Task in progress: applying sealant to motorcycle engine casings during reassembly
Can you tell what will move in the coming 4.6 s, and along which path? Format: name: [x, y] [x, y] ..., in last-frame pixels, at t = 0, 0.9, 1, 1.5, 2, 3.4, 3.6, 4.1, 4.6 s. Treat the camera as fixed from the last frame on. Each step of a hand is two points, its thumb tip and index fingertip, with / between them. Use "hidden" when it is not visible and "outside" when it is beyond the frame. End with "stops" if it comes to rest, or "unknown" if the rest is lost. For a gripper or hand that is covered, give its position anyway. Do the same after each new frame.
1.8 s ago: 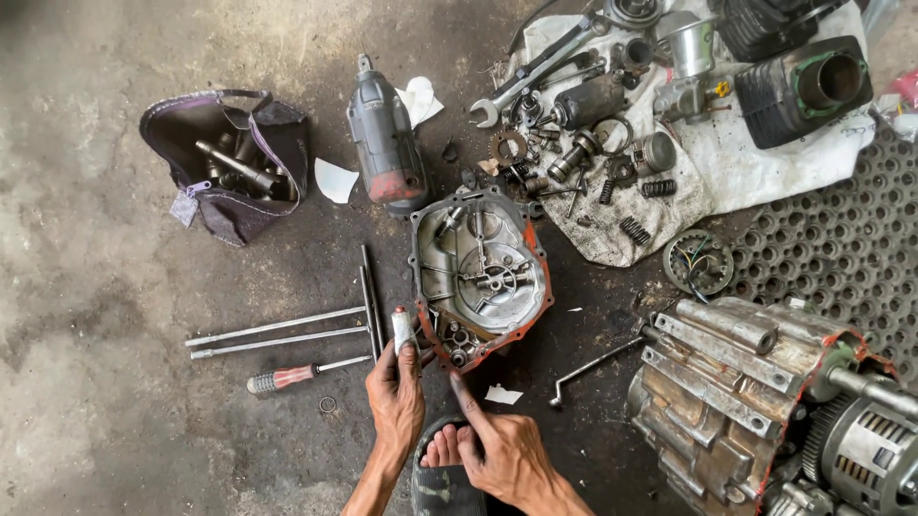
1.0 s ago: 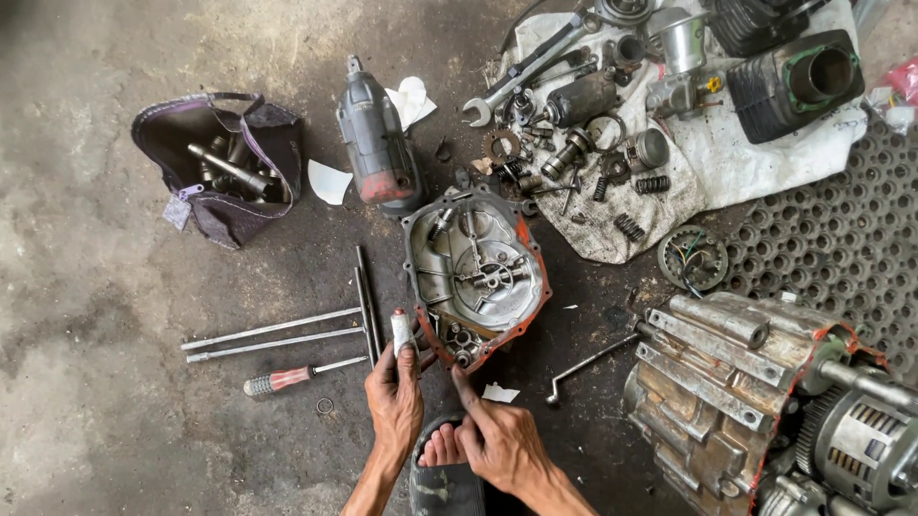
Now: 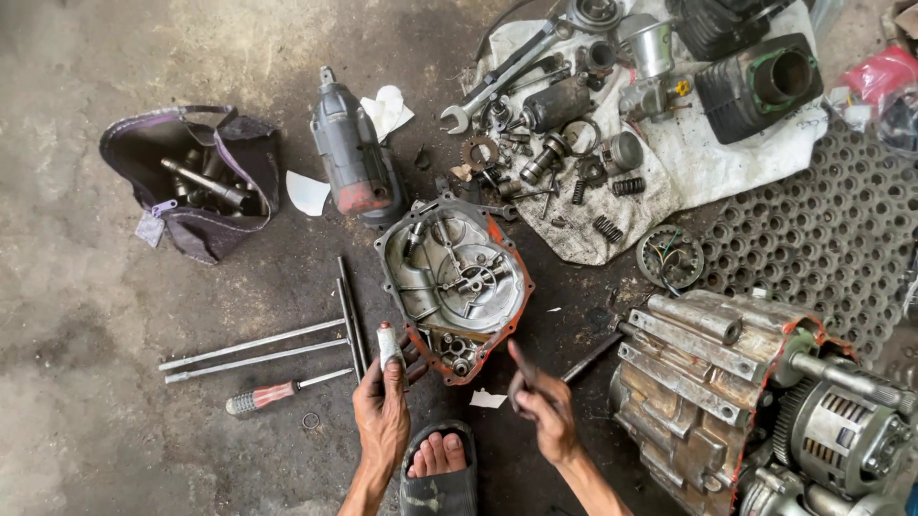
white sealant tube: [389, 347] [460, 383] [462, 382] [401, 348] [397, 346] [366, 326] [363, 320] [360, 315] [375, 253]
left hand: [394, 360]/[400, 331] [450, 394]/[456, 402] [453, 394]/[456, 404] [402, 364]/[413, 360] [400, 361]/[413, 358] [375, 337]/[385, 314] [372, 335]/[386, 313] [366, 328]/[384, 310] [371, 273]/[367, 300]
right hand: [522, 396]/[509, 354] [472, 395]/[476, 359] [475, 393]/[480, 360] [526, 376]/[509, 327] [527, 366]/[508, 339] [524, 368]/[502, 335] [546, 345]/[535, 294] [534, 340]/[566, 279] [490, 399]/[531, 341]

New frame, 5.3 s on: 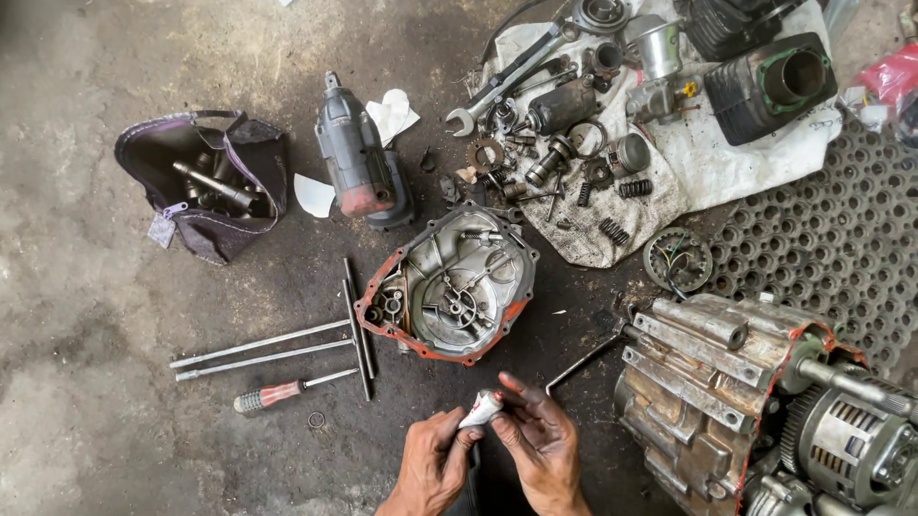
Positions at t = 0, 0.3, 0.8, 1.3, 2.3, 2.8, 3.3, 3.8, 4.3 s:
white sealant tube: [482, 410] [483, 409] [434, 382] [427, 382] [433, 382] [425, 387] stops
left hand: [476, 425]/[457, 448] [478, 428]/[459, 448] [439, 397]/[442, 420] [430, 397]/[436, 363] [435, 398]/[450, 373] [430, 398]/[437, 366] [413, 392]/[434, 362] stops
right hand: [495, 420]/[509, 375] [504, 421]/[504, 391] [541, 369]/[509, 328] [511, 379]/[485, 348] [527, 369]/[502, 335] [491, 389]/[462, 356] [510, 390]/[475, 355] [545, 354]/[521, 309] [545, 357]/[516, 326]

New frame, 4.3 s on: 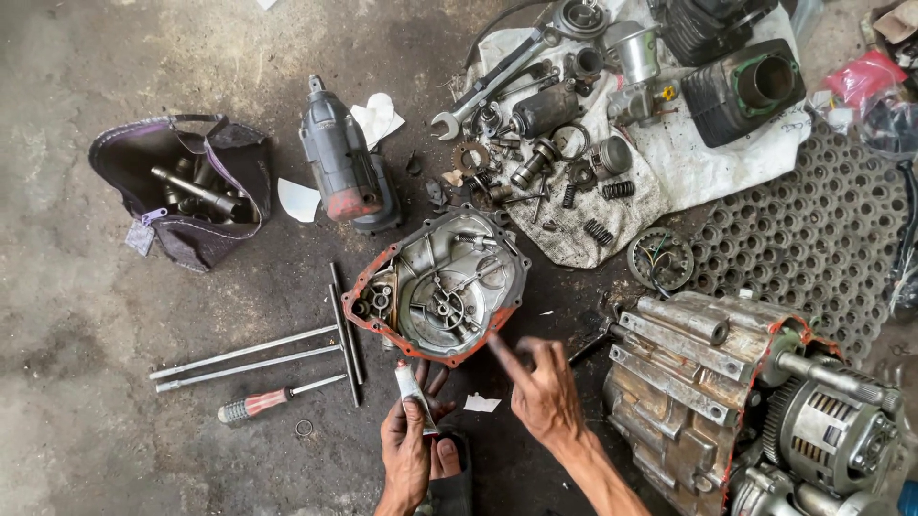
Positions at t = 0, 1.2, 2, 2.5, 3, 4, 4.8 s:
white sealant tube: [412, 390] [410, 388] [402, 382] [395, 379] [398, 382] [467, 408] [411, 379]
left hand: [410, 395]/[427, 366] [411, 395]/[429, 368] [402, 391]/[423, 380] [396, 387]/[425, 382] [396, 391]/[424, 398] [463, 421]/[447, 449] [413, 389]/[416, 359]
right hand: [535, 358]/[506, 328] [543, 344]/[511, 313] [551, 356]/[531, 312] [550, 341]/[542, 297] [545, 341]/[539, 304] [480, 419]/[481, 381] [564, 331]/[549, 292]

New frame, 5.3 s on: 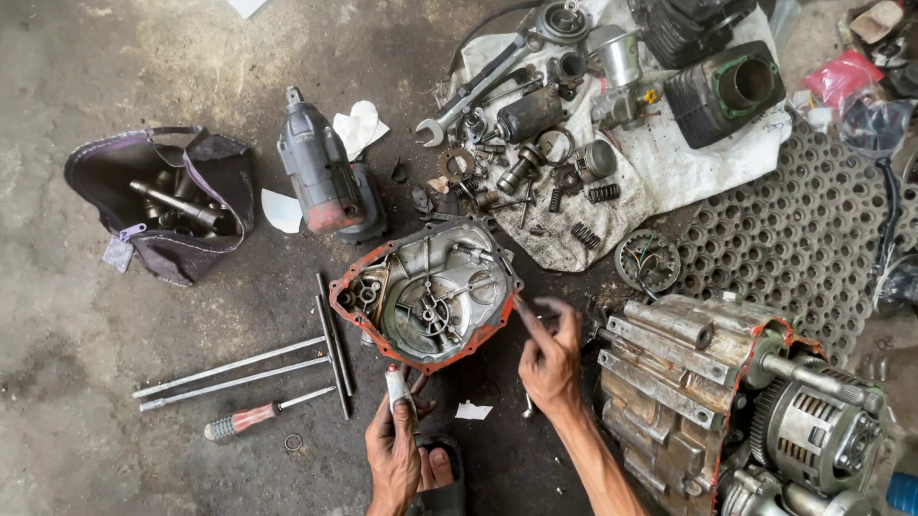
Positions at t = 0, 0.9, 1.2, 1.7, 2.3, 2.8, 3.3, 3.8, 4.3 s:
white sealant tube: [399, 388] [402, 391] [403, 390] [405, 391] [408, 393] [412, 393] [414, 393] [405, 389] [382, 375]
left hand: [400, 401]/[407, 375] [404, 403]/[412, 376] [404, 405]/[410, 377] [406, 406]/[411, 374] [408, 407]/[412, 372] [415, 406]/[409, 370] [415, 405]/[406, 372] [407, 402]/[403, 367] [382, 389]/[375, 356]
right hand: [536, 339]/[515, 306] [524, 356]/[490, 322] [516, 363]/[490, 324] [509, 370]/[475, 339] [510, 365]/[493, 337] [497, 380]/[481, 343] [525, 369]/[503, 333] [512, 385]/[477, 345] [505, 391]/[487, 353]

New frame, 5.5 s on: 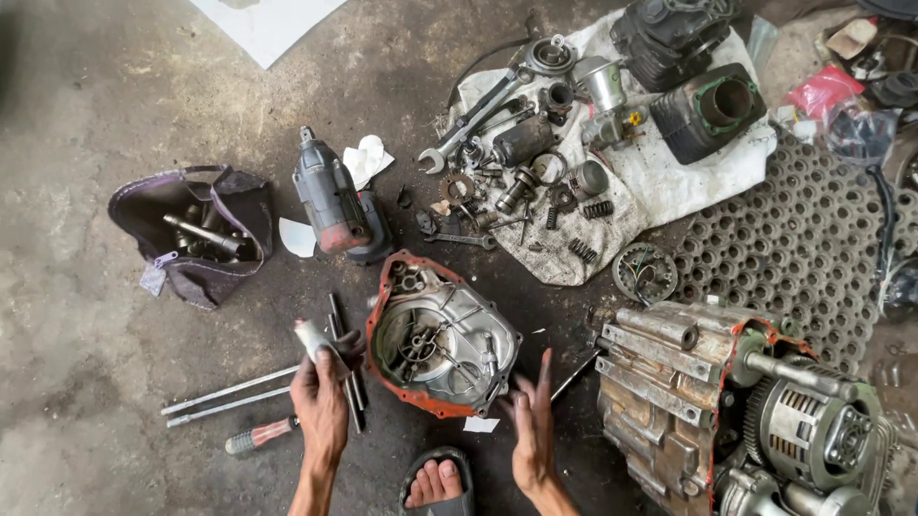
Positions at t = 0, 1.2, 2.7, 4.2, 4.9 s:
white sealant tube: [316, 344] [459, 449] [394, 424] stops
left hand: [320, 354]/[351, 359] [455, 465]/[455, 490] [393, 432]/[419, 432] [395, 434]/[422, 435] [400, 432]/[420, 416]
right hand: [531, 397]/[554, 352] [479, 454]/[472, 432] [501, 435]/[496, 394] [486, 454]/[469, 418] [474, 455]/[463, 415]

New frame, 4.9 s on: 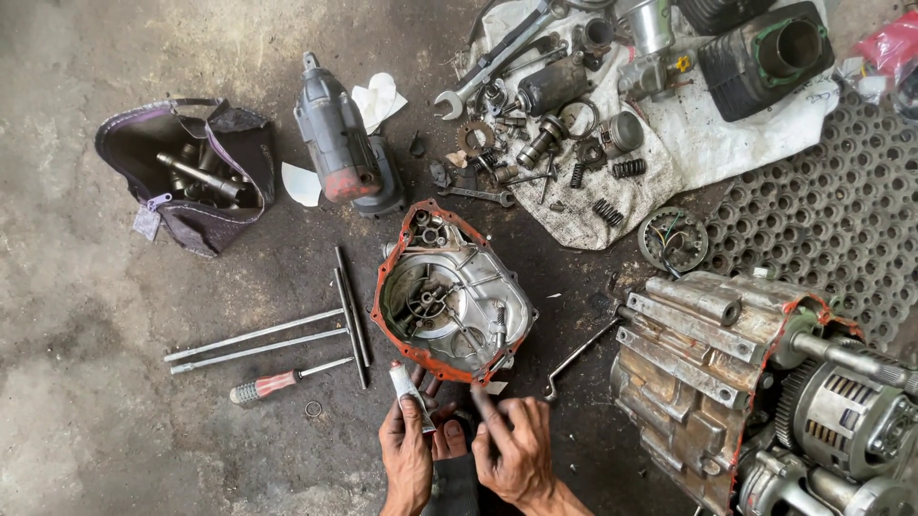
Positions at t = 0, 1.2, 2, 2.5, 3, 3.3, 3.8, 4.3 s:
white sealant tube: [407, 390] [410, 391] [453, 422] [423, 402] [438, 404] stops
left hand: [406, 399]/[427, 382] [410, 402]/[428, 386] [449, 438]/[454, 449] [426, 414]/[437, 389] [441, 418]/[452, 391] stops
right hand: [483, 425]/[474, 385] [471, 430]/[478, 372] [464, 431]/[462, 397] [482, 427]/[492, 373] [468, 430]/[474, 376] [477, 429]/[478, 371] [486, 434]/[475, 379] [523, 418]/[511, 374]

